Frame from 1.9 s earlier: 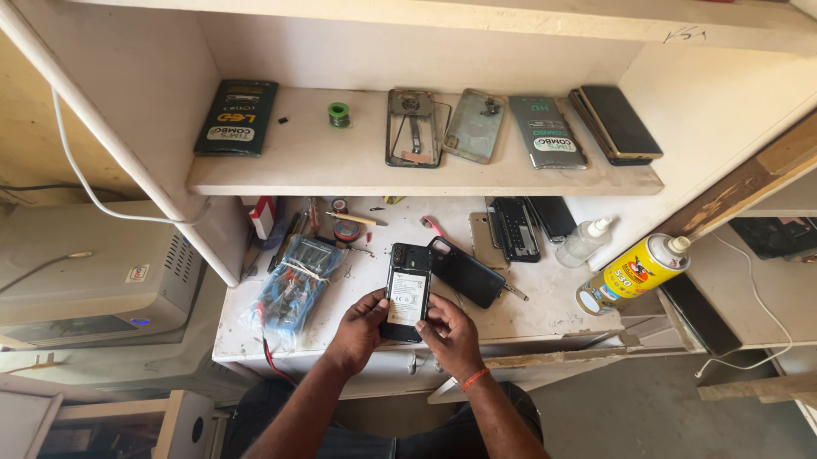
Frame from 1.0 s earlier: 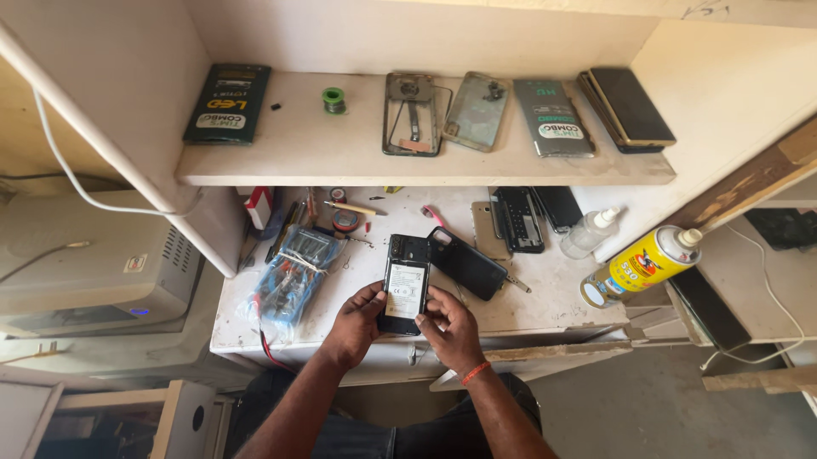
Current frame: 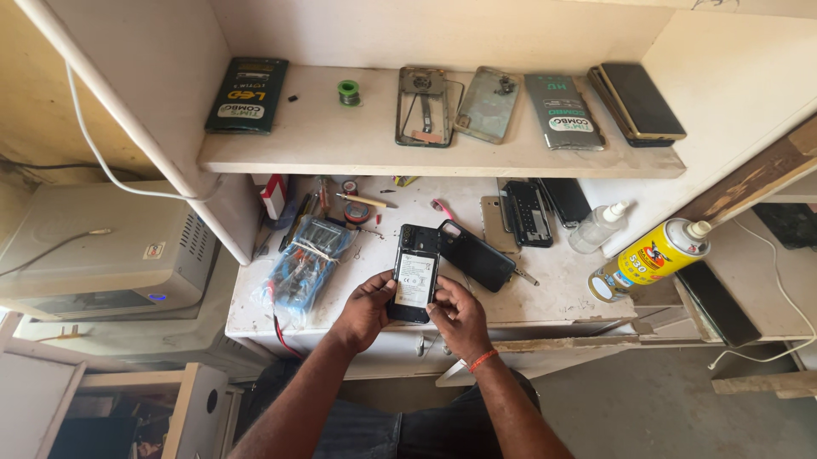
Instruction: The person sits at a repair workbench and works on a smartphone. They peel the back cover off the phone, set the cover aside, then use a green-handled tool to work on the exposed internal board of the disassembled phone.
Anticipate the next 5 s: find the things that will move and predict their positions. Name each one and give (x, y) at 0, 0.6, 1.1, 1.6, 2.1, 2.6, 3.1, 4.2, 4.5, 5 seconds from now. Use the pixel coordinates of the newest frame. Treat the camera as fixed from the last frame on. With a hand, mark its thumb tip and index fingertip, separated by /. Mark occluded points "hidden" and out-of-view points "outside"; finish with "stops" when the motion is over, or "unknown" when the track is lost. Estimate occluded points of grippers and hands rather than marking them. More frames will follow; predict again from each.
black smartphone with exposed battery: (415, 274) (408, 278) (417, 281) (416, 276) (417, 286) (421, 286) (427, 293) (425, 297) (426, 303) (410, 278)
left hand: (392, 280)/(408, 277) (390, 282)/(405, 276) (395, 321)/(410, 281) (396, 313)/(408, 277) (400, 317)/(410, 285) (404, 313)/(416, 283) (406, 319)/(421, 288) (408, 316)/(421, 291) (406, 322)/(423, 296) (398, 306)/(407, 279)
right hand: (429, 306)/(436, 279) (429, 310)/(435, 281) (433, 317)/(440, 288) (430, 312)/(437, 284) (432, 318)/(438, 292) (437, 271)/(439, 246) (445, 277)/(455, 259) (442, 282)/(441, 252) (448, 288)/(451, 262) (403, 298)/(424, 263)

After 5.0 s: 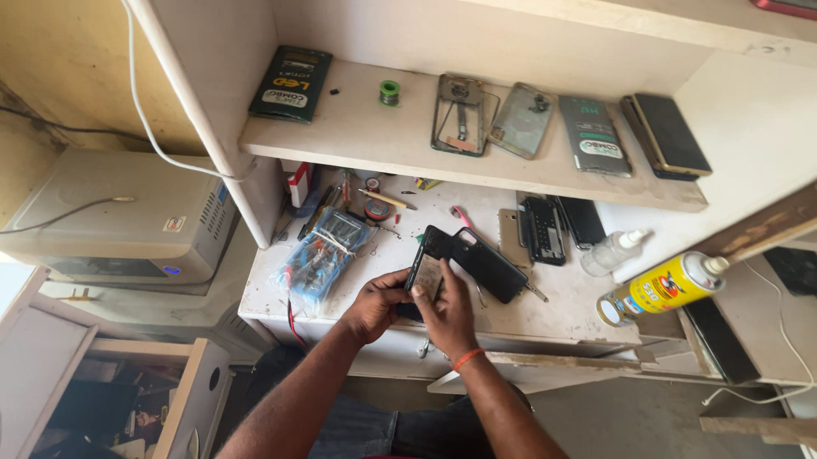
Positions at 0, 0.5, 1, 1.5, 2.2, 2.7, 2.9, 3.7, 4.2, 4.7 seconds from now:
black smartphone with exposed battery: (426, 272) (434, 270) (443, 270) (452, 281) (456, 285) (458, 284) (459, 283) (470, 292) stops
left hand: (411, 297)/(422, 272) (435, 305)/(429, 268) (446, 326)/(438, 273) (432, 327)/(445, 279) (437, 330)/(450, 282) (438, 331)/(452, 282) (438, 329)/(452, 281) (434, 336)/(455, 293) (428, 338)/(454, 295) (426, 336)/(455, 296)
right hand: (419, 289)/(442, 259) (441, 277)/(443, 260) (445, 277)/(449, 262) (471, 279)/(484, 228) (471, 283)/(478, 233) (467, 289)/(481, 233) (466, 287)/(484, 233) (483, 303)/(490, 253) stops

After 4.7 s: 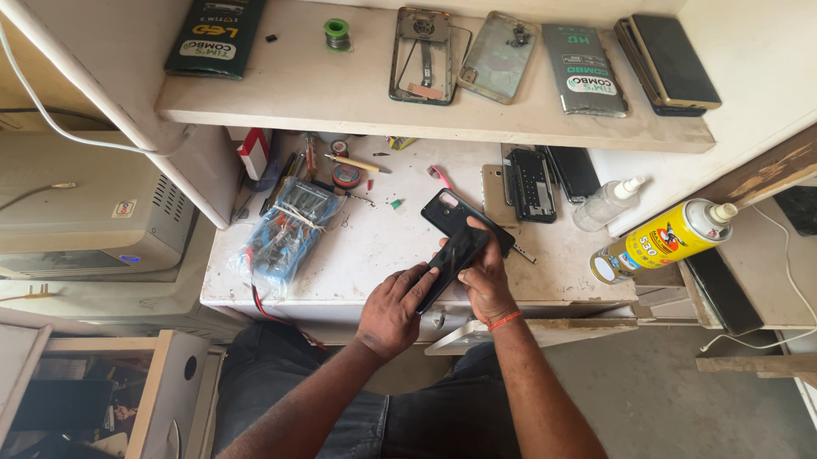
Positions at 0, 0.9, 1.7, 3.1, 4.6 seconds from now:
left hand: (409, 312)/(435, 268) (409, 310)/(434, 266) (409, 307)/(434, 265) (409, 304)/(427, 255) (411, 306)/(414, 259)

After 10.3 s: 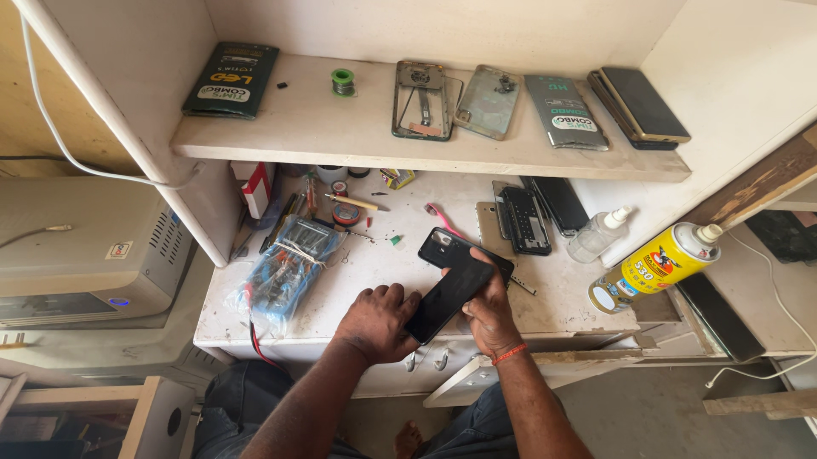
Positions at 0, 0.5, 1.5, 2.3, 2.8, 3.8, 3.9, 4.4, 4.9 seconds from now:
black smartphone with exposed battery: (449, 300) (448, 301) (447, 299) (449, 299) (449, 299) (430, 284) (430, 281) (413, 266) (368, 238)
left hand: (411, 341)/(414, 295) (411, 343)/(414, 295) (412, 341)/(414, 295) (411, 341)/(414, 294) (412, 341)/(414, 294) (418, 306)/(391, 293) (418, 299)/(387, 285) (397, 276)/(384, 284) (374, 261)/(368, 255)
right hand: (467, 305)/(474, 250) (468, 307)/(473, 251) (466, 305)/(472, 250) (467, 301)/(474, 250) (469, 302)/(474, 250) (458, 281)/(464, 254) (460, 280)/(466, 253) (451, 287)/(463, 258) (465, 276)/(481, 245)

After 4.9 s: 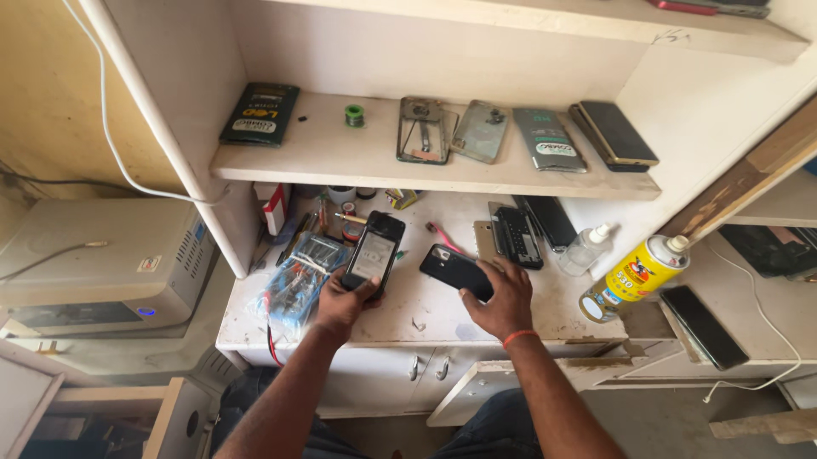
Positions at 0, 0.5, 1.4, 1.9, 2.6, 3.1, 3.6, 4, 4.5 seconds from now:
black smartphone with exposed battery: (374, 255) (373, 271) (397, 309) stops
black phone back cover: (457, 272) (459, 265) (461, 268) (457, 268) (452, 272) (455, 270) (459, 270) (459, 269) (475, 252)
left hand: (379, 277)/(374, 272) (388, 310)/(373, 268) (399, 332)/(380, 299) (380, 333)/(375, 297) (385, 364)/(381, 299) (380, 353)/(379, 298) (382, 357)/(386, 298) (383, 355)/(379, 298) (384, 339)/(374, 296)

